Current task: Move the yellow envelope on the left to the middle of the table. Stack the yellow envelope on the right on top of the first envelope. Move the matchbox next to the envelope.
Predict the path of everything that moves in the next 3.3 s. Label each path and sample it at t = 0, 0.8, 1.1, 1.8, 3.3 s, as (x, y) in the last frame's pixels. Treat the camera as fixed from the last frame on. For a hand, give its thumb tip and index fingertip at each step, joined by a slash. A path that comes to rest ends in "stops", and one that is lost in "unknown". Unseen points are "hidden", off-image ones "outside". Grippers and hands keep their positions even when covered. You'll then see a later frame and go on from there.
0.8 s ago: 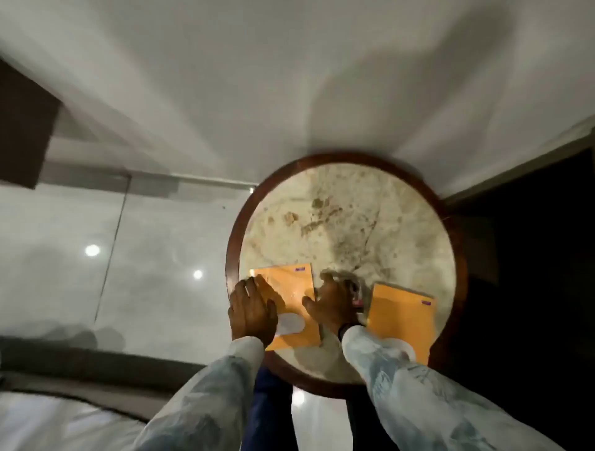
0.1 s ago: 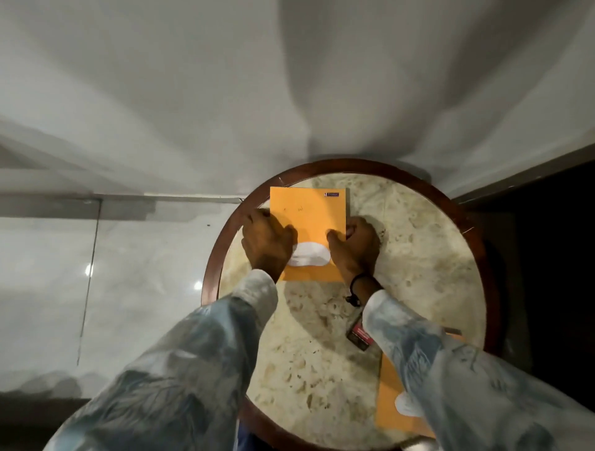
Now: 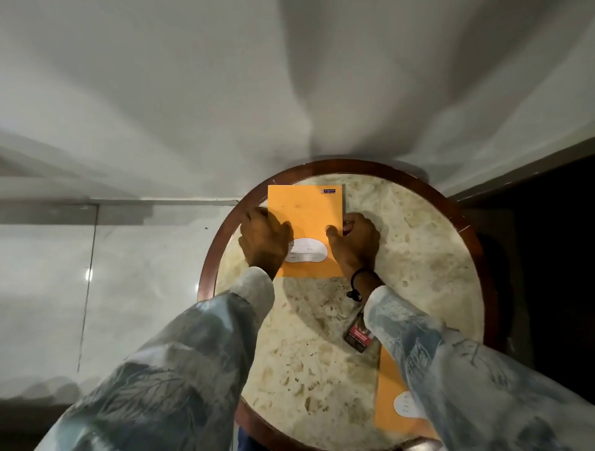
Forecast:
yellow envelope with white label: (407, 383) (433, 383) (438, 319) (306, 231) (314, 226)
left hand: (287, 223)/(267, 217) (402, 386)/(390, 376) (399, 314)/(395, 316) (283, 236)/(273, 226) (330, 235)/(315, 206)
right hand: (330, 230)/(339, 227) (439, 407)/(465, 401) (449, 329)/(450, 331) (330, 237)/(340, 248) (356, 321)/(392, 310)

